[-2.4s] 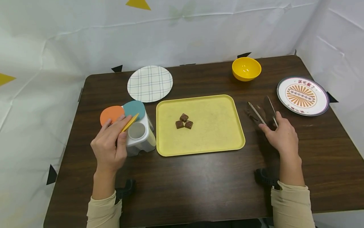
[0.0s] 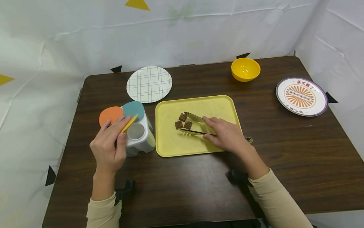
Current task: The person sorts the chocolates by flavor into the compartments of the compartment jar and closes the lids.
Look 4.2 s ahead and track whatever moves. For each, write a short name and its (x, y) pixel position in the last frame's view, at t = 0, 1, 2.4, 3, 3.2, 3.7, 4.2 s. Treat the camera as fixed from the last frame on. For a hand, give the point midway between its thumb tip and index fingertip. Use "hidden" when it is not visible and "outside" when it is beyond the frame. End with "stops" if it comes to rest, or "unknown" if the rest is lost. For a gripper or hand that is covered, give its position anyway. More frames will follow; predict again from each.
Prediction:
metal tongs: (208, 129) (209, 126) (220, 122) (224, 123) (223, 121) (210, 120) (180, 124)
brown chocolate square: (188, 125) (189, 124) (203, 119) (204, 118) (201, 116) (182, 117) (153, 126)
right hand: (203, 127) (207, 126) (217, 123) (222, 123) (221, 122) (208, 121) (184, 125)

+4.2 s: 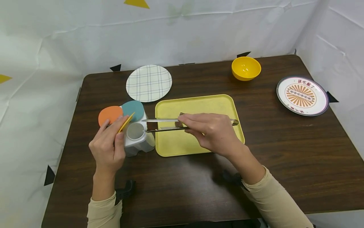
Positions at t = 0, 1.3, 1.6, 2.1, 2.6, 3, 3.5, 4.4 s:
metal tongs: (180, 124) (174, 124) (191, 116) (201, 115) (201, 117) (201, 118) (201, 116) (184, 116)
brown chocolate square: (181, 115) (181, 115) (181, 115) (181, 115) (181, 115) (184, 114) (184, 112) (160, 114)
right hand: (184, 125) (178, 125) (190, 117) (198, 115) (198, 118) (198, 119) (199, 116) (186, 117)

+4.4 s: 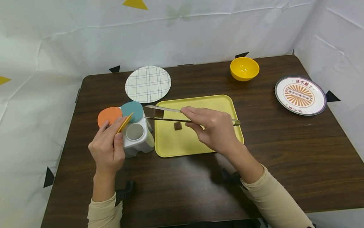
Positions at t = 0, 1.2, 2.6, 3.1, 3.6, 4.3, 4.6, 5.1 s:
metal tongs: (183, 117) (162, 129) (196, 125) (196, 125) (196, 124) (190, 117) (182, 122) (165, 129)
brown chocolate square: (178, 126) (178, 126) (178, 126) (178, 124) (178, 122) (166, 116) (156, 122) (140, 132)
right hand: (185, 117) (166, 130) (194, 125) (195, 125) (195, 124) (190, 118) (184, 122) (168, 129)

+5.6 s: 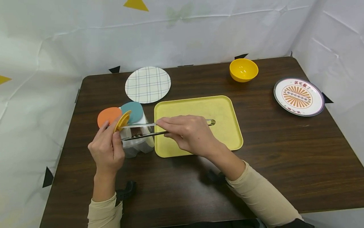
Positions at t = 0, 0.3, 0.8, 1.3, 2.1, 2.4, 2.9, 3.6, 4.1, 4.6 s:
metal tongs: (160, 129) (160, 129) (164, 129) (194, 117) (251, 123) (259, 124) (262, 125) (264, 125) stops
yellow jar lid: (123, 121) (123, 121) (124, 121) (124, 122) (126, 123) (126, 123) (126, 123) (126, 122) (127, 123) (131, 126)
left hand: (123, 124) (123, 125) (124, 125) (125, 125) (126, 125) (126, 125) (126, 125) (127, 125) (127, 126) (131, 128)
right hand: (163, 129) (164, 129) (169, 130) (194, 117) (244, 116) (254, 118) (258, 119) (260, 120) (261, 115) (222, 116)

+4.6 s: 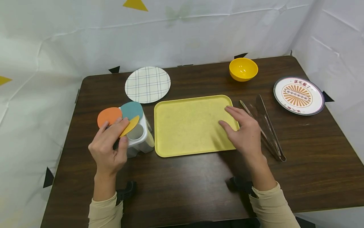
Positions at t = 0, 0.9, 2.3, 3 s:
yellow jar lid: (130, 126) (135, 132) (135, 132) hidden
right hand: (222, 115) (148, 139) (144, 136) unknown

